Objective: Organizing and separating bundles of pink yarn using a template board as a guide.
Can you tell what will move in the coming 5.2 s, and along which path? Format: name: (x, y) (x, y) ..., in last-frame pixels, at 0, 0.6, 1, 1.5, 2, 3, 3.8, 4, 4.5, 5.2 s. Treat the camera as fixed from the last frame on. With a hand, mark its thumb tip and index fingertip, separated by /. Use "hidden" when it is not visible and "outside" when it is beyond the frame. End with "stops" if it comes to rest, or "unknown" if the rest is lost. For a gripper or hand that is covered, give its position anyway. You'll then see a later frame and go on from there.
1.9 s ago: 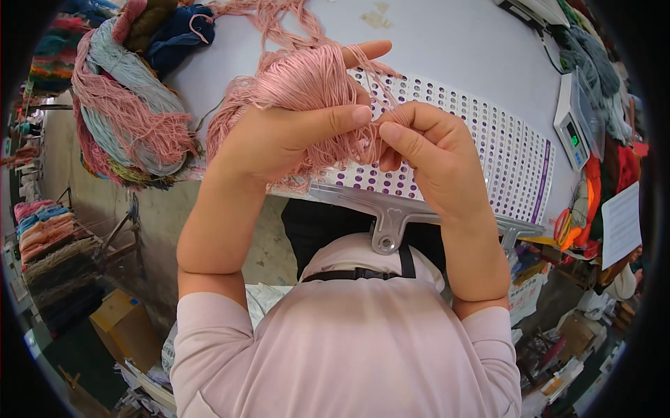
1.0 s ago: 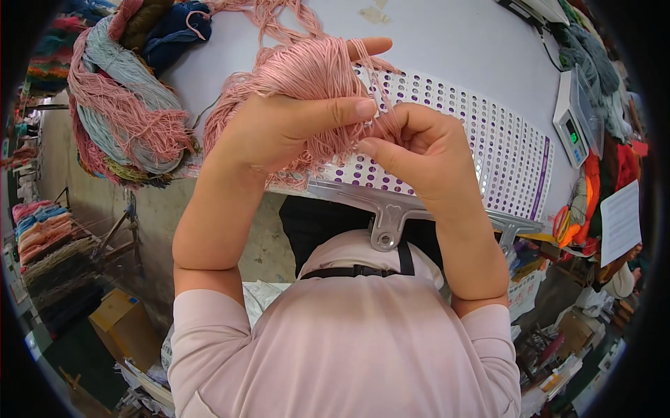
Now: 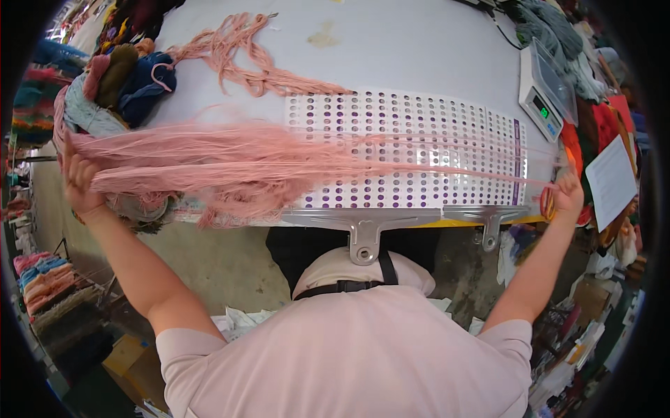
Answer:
large pink yarn bundle: (188, 167) (200, 162) (195, 163) (277, 126) (290, 133) (190, 151) (207, 128) (221, 137) (262, 113) (268, 116)
thin bunch of pink yarn strands: (450, 169) (488, 164) (513, 132) (442, 129) (462, 142) (498, 178) (577, 168) (569, 165) (467, 132) (464, 130)
left hand: (64, 156)/(69, 131) (92, 91)/(96, 77) (91, 88)/(98, 74) (338, 111)/(352, 106) (376, 125)/(374, 121) (78, 120)/(78, 98) (122, 57)/(138, 25) (145, 49)/(189, 5) (352, 98)/(353, 92) (366, 93)/(367, 100)
right hand: (575, 170)/(570, 156) (599, 198)/(596, 191) (601, 198)/(600, 191) (447, 121)/(444, 105) (396, 129)/(396, 131) (594, 165)/(592, 166) unknown

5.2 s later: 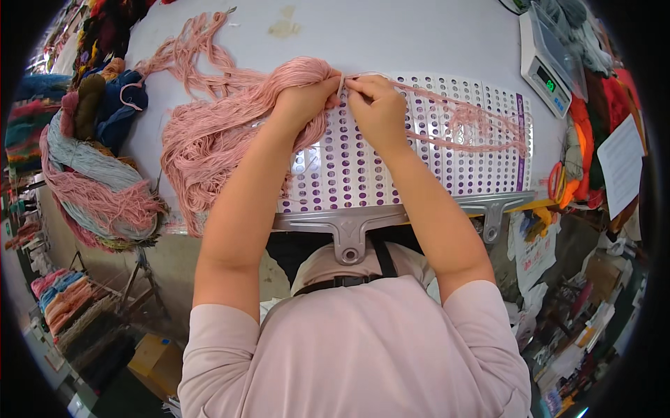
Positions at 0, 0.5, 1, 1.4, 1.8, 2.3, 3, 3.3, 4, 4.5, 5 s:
large pink yarn bundle: (236, 120) (206, 132) (237, 105) (214, 128) (213, 121) (219, 121) (224, 134) (225, 136) (214, 140) (218, 137) (212, 137)
thin bunch of pink yarn strands: (455, 113) (450, 109) (449, 108) (291, 67) (278, 76) hidden hidden hidden hidden hidden hidden
left hand: (340, 79)/(342, 86) (260, 51)/(270, 54) (341, 84)/(337, 80) (165, 42)/(164, 47) (195, 20)/(213, 11) (247, 113)/(299, 84) (282, 160)/(296, 103) (287, 162)/(296, 97) (282, 155)/(288, 98) (280, 157)/(291, 100) (273, 157)/(293, 102)
right hand: (354, 91)/(349, 80) (355, 83)/(356, 79) (359, 83)/(350, 57) (364, 85)/(364, 72) (344, 88)/(348, 77) (316, 136)/(301, 148) (336, 154)/(317, 156) (322, 173)/(315, 167) (312, 178)/(310, 174) (312, 180)/(313, 179) (299, 179)/(300, 180)

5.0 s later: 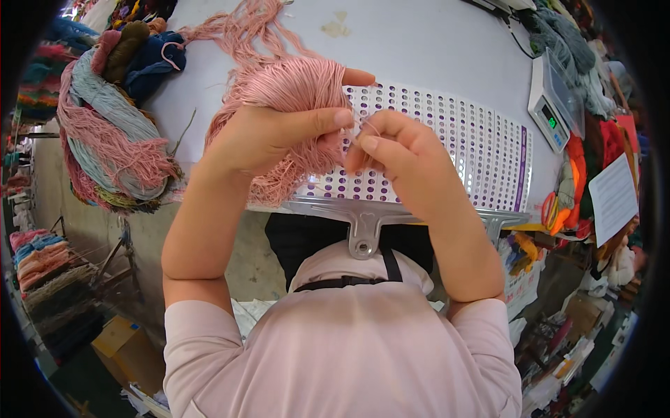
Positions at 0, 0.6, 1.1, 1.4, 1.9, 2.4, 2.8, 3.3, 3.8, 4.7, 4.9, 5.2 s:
large pink yarn bundle: (288, 89) (283, 98) (282, 97) (280, 96) (220, 138) (248, 111) (281, 92) (287, 83) (270, 80) (233, 85) (262, 66) (338, 75)
thin bunch of pink yarn strands: hidden (379, 107) (373, 115) (371, 113) (485, 142) (534, 184) (486, 136) (482, 139) (473, 136) (295, 45) (334, 65) hidden
left hand: (347, 117)/(364, 81) (330, 87)/(367, 82) (341, 124)/(355, 70) (336, 120)/(356, 69) (69, 119)/(74, 113) (237, 38)/(267, 24) (379, 87)/(383, 89) (388, 88)/(387, 96) (327, 37)/(333, 42) outside outside (365, 70)/(397, 73)
right hand: (362, 142)/(358, 146) (350, 119)/(343, 110) (347, 131)/(346, 131) (358, 126)/(357, 128) (592, 176)/(586, 167) (561, 132)/(549, 119) (398, 90)/(396, 93) (398, 98)/(395, 95) (406, 97)/(411, 95) (403, 96)/(402, 85) (404, 98)/(403, 91) (371, 121)/(367, 106)

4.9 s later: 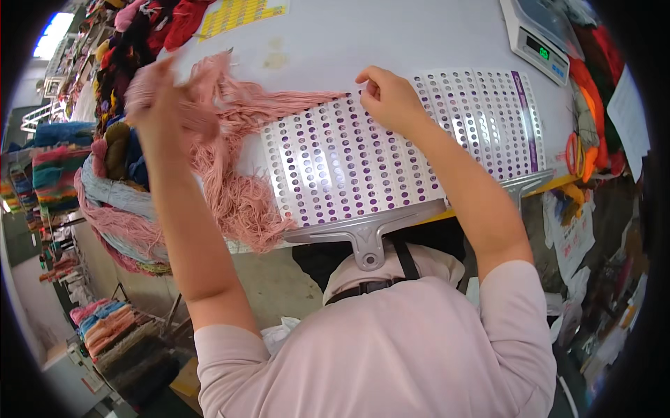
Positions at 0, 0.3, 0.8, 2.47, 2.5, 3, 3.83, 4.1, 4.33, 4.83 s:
large pink yarn bundle: (209, 141) (252, 136) (239, 157) (229, 161) (228, 163) (228, 166) (212, 186) (214, 170) (180, 181) (245, 128)
thin bunch of pink yarn strands: hidden hidden (296, 145) (304, 154) (304, 155) (307, 152) (416, 85) (520, 139) (562, 143) (482, 96)
left hand: (168, 78)/(175, 67) (270, 120)/(308, 101) (257, 138)/(290, 107) (249, 160)/(283, 118) (254, 165)/(284, 119) (270, 178)/(280, 121) (119, 201)/(126, 185) (81, 209)/(80, 215) (77, 178)/(74, 162) (341, 95)/(348, 92)
right hand: (359, 100)/(357, 91) (306, 159)/(301, 142) (314, 176)/(306, 174) (296, 191)/(294, 188) (297, 193)/(295, 189) (303, 191)/(304, 188) (531, 81)/(521, 86) (624, 132)/(620, 125) (631, 116)/(626, 105) (365, 88)/(365, 91)

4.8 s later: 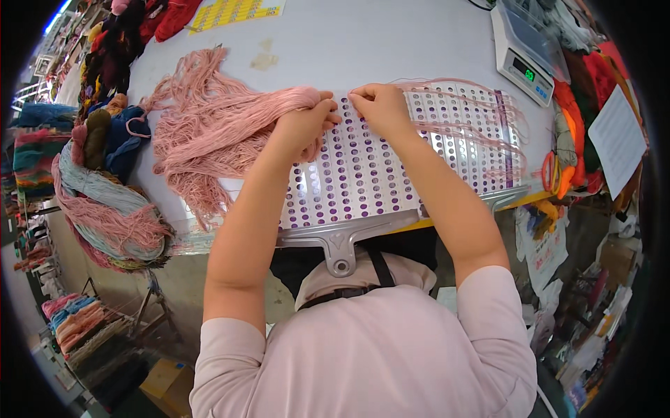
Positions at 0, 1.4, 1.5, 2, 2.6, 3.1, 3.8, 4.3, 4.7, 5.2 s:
large pink yarn bundle: (230, 125) (250, 120) (249, 121) (222, 127) (213, 85) (251, 104) (253, 99) (255, 98) (251, 139) (245, 165)
thin bunch of pink yarn strands: (466, 115) (441, 109) (440, 108) (289, 96) (295, 95) hidden hidden hidden hidden hidden
left hand: (329, 102)/(335, 100) (348, 100)/(348, 101) (349, 103)/(348, 105) (196, 83)/(194, 86) (250, 52)/(254, 51) (338, 96)/(335, 99) (333, 99)/(331, 98) (265, 73)/(274, 71) (275, 126)/(317, 113) (285, 172)/(299, 136)
right hand: (353, 98)/(352, 100) (359, 103)/(353, 80) (358, 104)/(351, 82) (364, 104)/(357, 96) (367, 101)/(351, 91) (363, 102)/(352, 91) (361, 100)/(351, 91) (362, 99)/(350, 90) (304, 165)/(309, 151) (313, 190)/(303, 193)

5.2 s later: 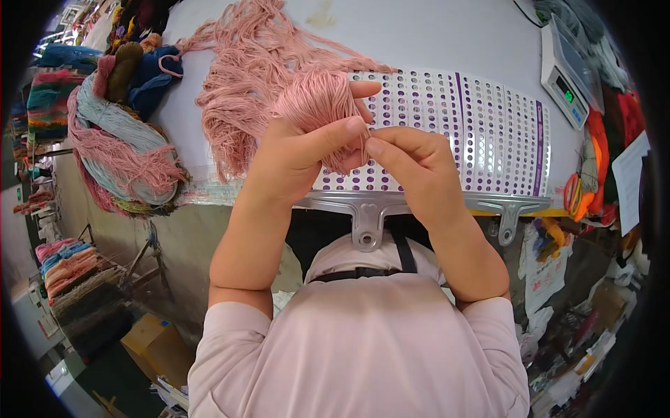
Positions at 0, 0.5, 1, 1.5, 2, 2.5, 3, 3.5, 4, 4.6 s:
large pink yarn bundle: (304, 102) (302, 106) (304, 105) (304, 103) (306, 105) (308, 104) (311, 103) (238, 97) (283, 82) (309, 73)
thin bunch of pink yarn strands: hidden hidden hidden (367, 128) (375, 114) (380, 120) (377, 109) (529, 168) (546, 138) (515, 127)
left hand: (350, 116)/(365, 88) (360, 130)/(366, 86) (360, 133)/(364, 84) (355, 125)/(365, 84) (336, 99)/(364, 89) (333, 96)/(369, 88) (334, 134)/(362, 95) (101, 97)/(97, 105) (384, 60)/(399, 60) (410, 76)/(413, 84)
right hand: (373, 143)/(359, 146) (373, 154)/(362, 154) (382, 157)/(375, 156) (382, 150)/(372, 153) (369, 143)/(372, 125) (358, 138)/(361, 137) (392, 142)/(390, 146) (629, 206)/(627, 200) (491, 78)/(478, 72) (421, 80)/(419, 80)

